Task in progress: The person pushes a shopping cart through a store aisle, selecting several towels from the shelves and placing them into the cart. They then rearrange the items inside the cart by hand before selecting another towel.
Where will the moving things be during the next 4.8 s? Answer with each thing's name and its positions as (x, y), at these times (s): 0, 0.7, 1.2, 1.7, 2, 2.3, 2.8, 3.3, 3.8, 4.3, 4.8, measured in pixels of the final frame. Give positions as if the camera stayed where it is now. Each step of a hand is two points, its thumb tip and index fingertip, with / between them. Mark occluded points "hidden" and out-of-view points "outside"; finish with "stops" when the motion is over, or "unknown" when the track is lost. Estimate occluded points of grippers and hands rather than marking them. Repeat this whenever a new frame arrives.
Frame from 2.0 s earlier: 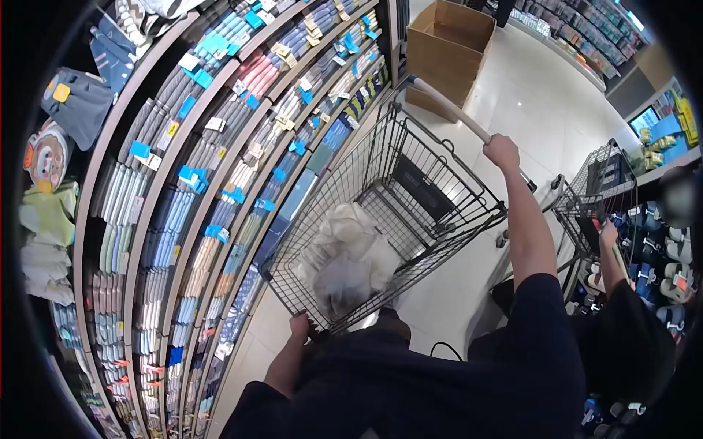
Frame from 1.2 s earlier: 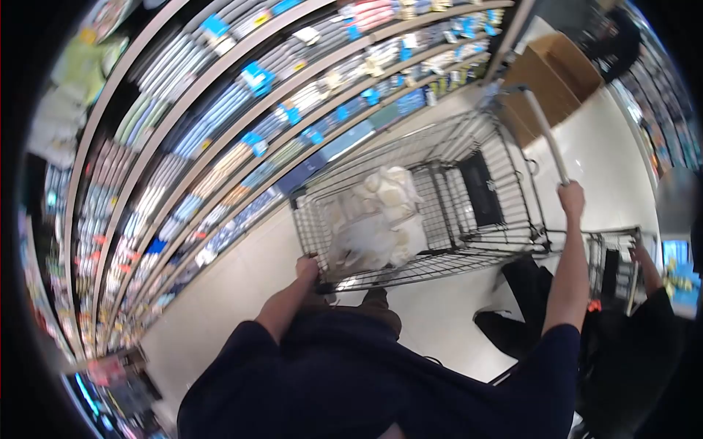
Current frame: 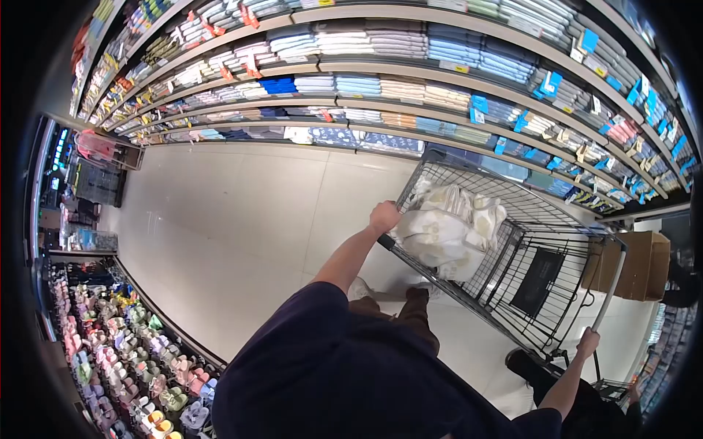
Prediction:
wire shopping cart: (500, 250) (426, 234) (377, 211) (349, 200) (339, 195) (340, 194) (334, 193) (339, 191) (355, 198) (363, 223) (367, 205)
left hand: (400, 210)/(396, 211) (322, 200)/(322, 200) (284, 192)/(285, 194) (262, 187)/(262, 192) (256, 186)/(256, 194) (258, 187)/(258, 194) (256, 186)/(256, 193) (254, 181)/(256, 182) (316, 104)/(321, 105) (355, 131)/(367, 111) (361, 123)/(363, 111)
right hand: (589, 328)/(587, 335) (569, 318)/(566, 326) (544, 279)/(546, 287) (508, 269)/(511, 277) (500, 263)/(502, 273) (499, 263)/(503, 273) (495, 263)/(500, 273) (479, 269)/(492, 277) (471, 273)/(476, 289) (481, 312)/(495, 319) (466, 269)/(468, 280)

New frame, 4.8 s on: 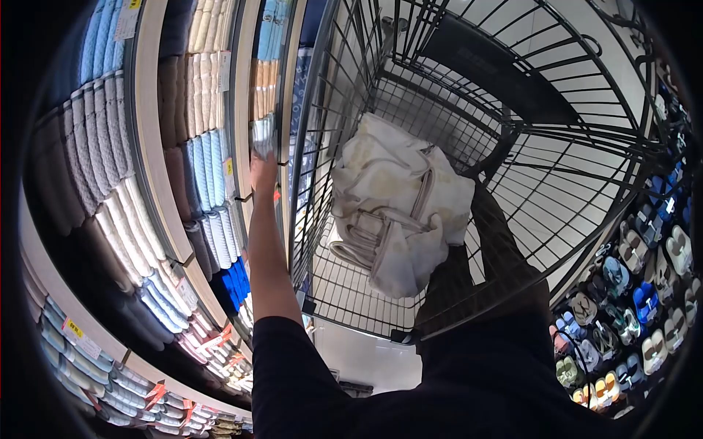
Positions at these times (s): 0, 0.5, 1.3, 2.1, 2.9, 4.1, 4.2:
wire shopping cart: (456, 154) (456, 152) (450, 143) (448, 142) (450, 146) (460, 145) (460, 145)
mint green and white checked towel: (264, 136) (262, 136) (262, 142) (262, 145) (261, 149) (274, 232) (276, 228)
left hand: (270, 151)/(251, 150) (258, 154)/(253, 153) (257, 162)/(256, 164) (272, 177)/(265, 163) (253, 180)/(259, 173) (267, 245)/(270, 223) (258, 233)/(264, 206)

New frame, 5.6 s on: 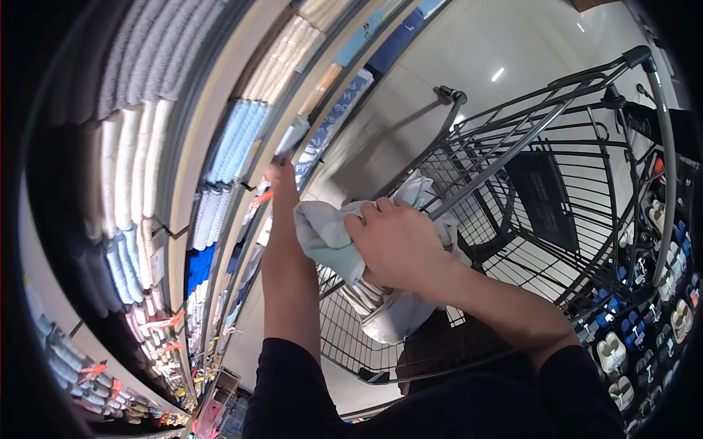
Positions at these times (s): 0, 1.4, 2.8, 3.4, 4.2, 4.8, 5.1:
wire shopping cart: (489, 230) (489, 230) (489, 230) (492, 226) (499, 221) (499, 220) (491, 225)
mint green and white checked towel: (341, 236) (559, 250) (481, 206) stops
mint green and white checked towel: (291, 138) (468, 258) (476, 185) stops
orange towels with white stripes: (320, 90) (320, 90) (320, 90) (320, 90) (319, 91) (321, 109) (340, 148)
left hand: (271, 145)/(269, 143) (443, 324)/(443, 270) (419, 281)/(416, 271) (320, 153)/(311, 137) (289, 98)/(293, 94) (303, 133)/(304, 125) (330, 171)/(328, 154)
right hand: (373, 262)/(365, 228) (641, 330)/(622, 332) (662, 243)/(675, 221) (650, 103)/(644, 100) (646, 102)/(644, 104) (649, 105)/(646, 104) (646, 99)/(643, 100)

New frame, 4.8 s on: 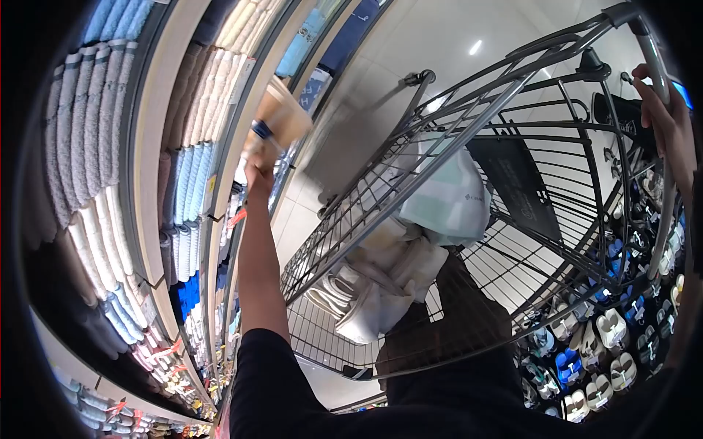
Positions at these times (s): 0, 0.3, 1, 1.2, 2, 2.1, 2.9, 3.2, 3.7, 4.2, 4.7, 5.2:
wire shopping cart: (467, 219) (461, 230) (462, 249) (470, 248) (468, 252) (461, 253) (431, 238) (440, 258) (446, 262) (447, 262) (446, 260) (442, 250)
orange towels with white stripes: (277, 121) (299, 158) (262, 181) (242, 231) (466, 229) stops
left hand: (258, 152)/(259, 142) (285, 190)/(283, 171) (221, 279)/(195, 229) (207, 385)/(159, 302) (367, 340)/(364, 330) (356, 352)/(348, 343) (387, 363)/(384, 357) (384, 373)/(381, 365) (381, 371)/(377, 365) (377, 369)/(374, 362) (376, 369)/(374, 362) (373, 363)/(372, 356)
right hand: (642, 89)/(637, 85) (637, 77)/(633, 77) (647, 88)/(638, 80) (652, 92)/(643, 84) (652, 91)/(642, 82) (656, 97)/(645, 86) (636, 91)/(645, 49) (643, 189)/(670, 148) (644, 217)/(659, 189) (648, 234)/(664, 203) (650, 224)/(665, 196) (655, 211)/(668, 183)

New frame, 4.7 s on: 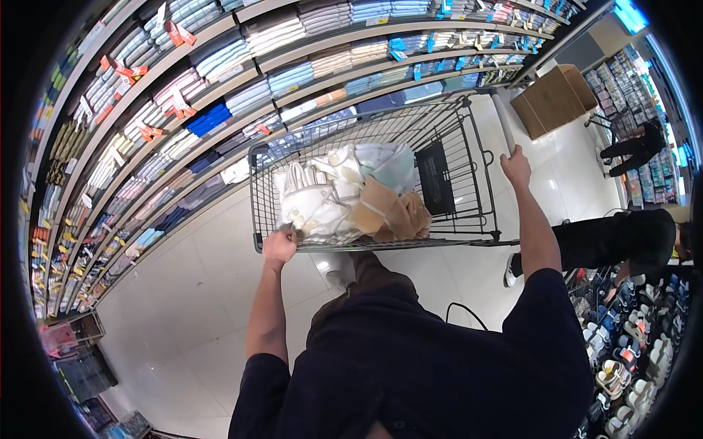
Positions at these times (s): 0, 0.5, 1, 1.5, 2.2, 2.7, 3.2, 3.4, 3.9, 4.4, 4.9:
wire shopping cart: (382, 181) (382, 171) (404, 157) (411, 147) (417, 140) (419, 143) (421, 142) (422, 141) (417, 135) (412, 138) (421, 156)
light blue towels with emblem: (359, 88) (359, 88) (359, 88) (359, 88) (359, 88) (355, 93) (357, 93) (356, 92) (368, 102) (379, 74) (412, 48)
left hand: (293, 235)/(292, 237) (296, 226)/(296, 228) (310, 214)/(306, 218) (343, 92)/(340, 93) (350, 87)/(347, 92) (340, 95)/(341, 95) (342, 97)/(341, 90) (344, 95)/(339, 89) (351, 100)/(354, 96) (360, 66)/(361, 73) (371, 26)/(378, 34)
right hand: (504, 155)/(514, 148) (503, 147)/(514, 141) (508, 140)/(517, 136) (506, 118)/(509, 121) stops

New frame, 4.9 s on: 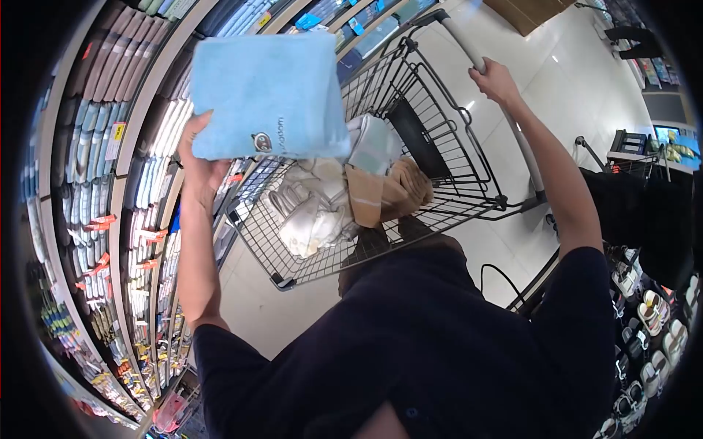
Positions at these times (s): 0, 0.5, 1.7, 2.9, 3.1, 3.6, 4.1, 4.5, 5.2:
wire shopping cart: (379, 170) (381, 171) (358, 202) (273, 275) (266, 275) (256, 303) (244, 332) (231, 348) (216, 359)
light blue towels with emblem: (269, 97) (357, 147) stops
left hand: (205, 115)/(225, 105) (277, 196)/(282, 185) (312, 263)/(320, 265) (260, 316)/(255, 310) (261, 314)/(257, 309) (248, 335)/(246, 332) (255, 371)/(257, 368) (244, 375)/(247, 373) (232, 386)/(234, 384)
right hand: (471, 70)/(481, 76) (473, 71)/(479, 76) (465, 85)/(470, 47) (353, 164)/(354, 149) (327, 173)/(327, 161) (285, 211)/(285, 205) (263, 259)/(267, 255) (239, 304)/(246, 301) (216, 321)/(218, 318)

